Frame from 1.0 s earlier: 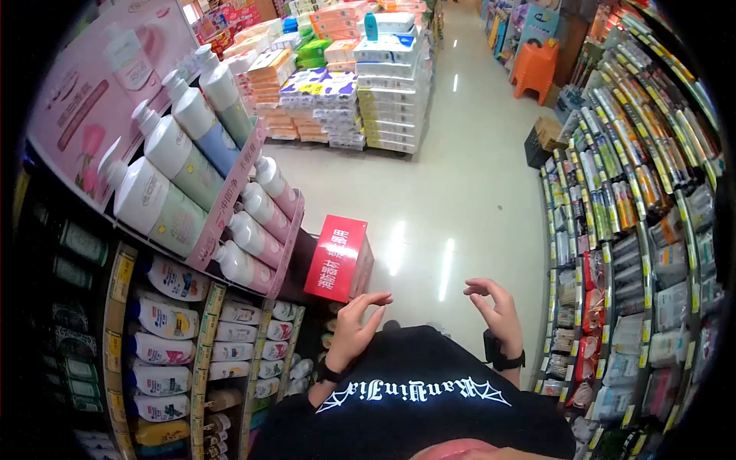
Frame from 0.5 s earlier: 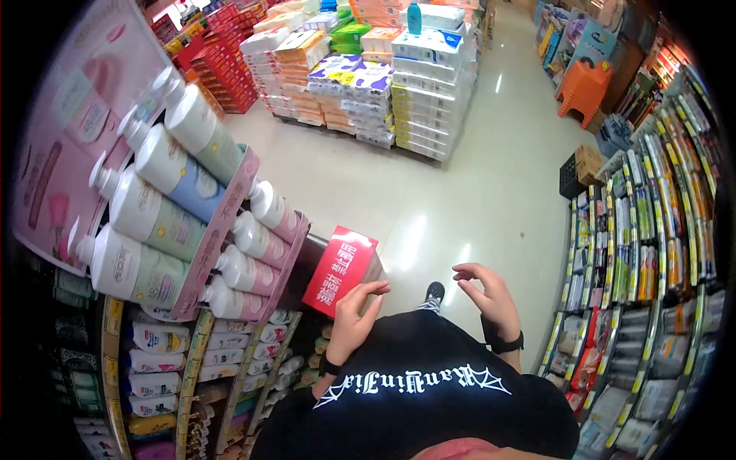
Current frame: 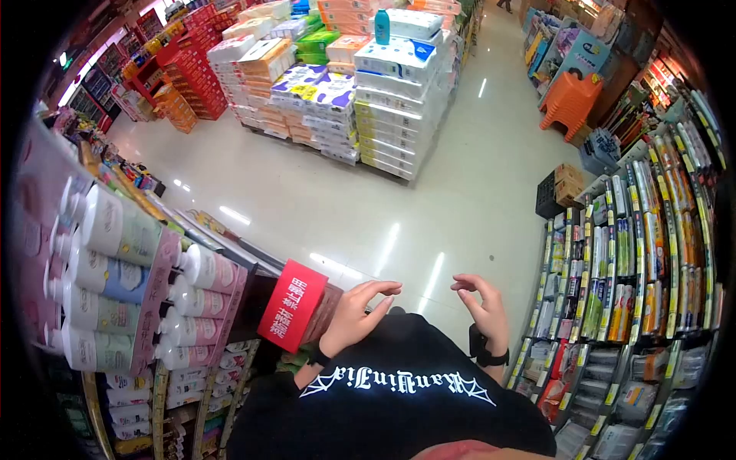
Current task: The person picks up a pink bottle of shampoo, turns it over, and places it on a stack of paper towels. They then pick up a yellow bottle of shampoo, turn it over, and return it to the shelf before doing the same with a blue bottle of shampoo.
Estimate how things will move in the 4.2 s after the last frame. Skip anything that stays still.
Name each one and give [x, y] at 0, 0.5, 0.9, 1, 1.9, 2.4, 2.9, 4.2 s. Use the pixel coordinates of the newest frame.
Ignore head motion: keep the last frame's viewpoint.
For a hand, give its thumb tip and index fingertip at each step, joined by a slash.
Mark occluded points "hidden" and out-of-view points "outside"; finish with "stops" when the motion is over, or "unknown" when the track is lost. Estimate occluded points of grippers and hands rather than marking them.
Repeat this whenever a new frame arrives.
blue shampoo bottle: [382, 28] [382, 28] [382, 28] [382, 28] [382, 28] [382, 28] [382, 28] [390, 58]
left hand: [389, 300]/[396, 283] [392, 187]/[399, 177] [342, 121]/[347, 113] [334, 116]/[339, 109] [378, 49]/[378, 44] [381, 32]/[380, 27] [375, 35]/[370, 33] [395, 59]/[385, 67]
right hand: [460, 292]/[458, 278] [453, 201]/[451, 192] [404, 124]/[403, 117] [391, 118]/[390, 113] [419, 50]/[417, 50] [411, 33]/[410, 33] [391, 36]/[399, 35] [400, 63]/[396, 67]

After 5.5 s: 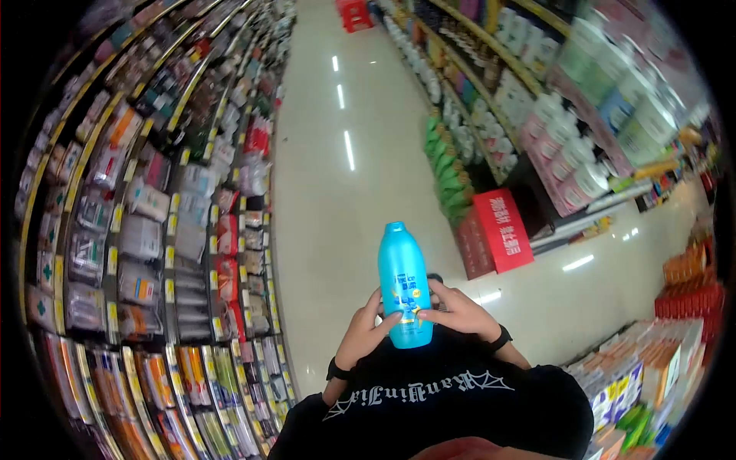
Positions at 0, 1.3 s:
blue shampoo bottle: [405, 285] [397, 94]
left hand: [399, 313]/[390, 284] [389, 115]/[387, 101]
right hand: [419, 315]/[417, 284] [415, 114]/[410, 104]

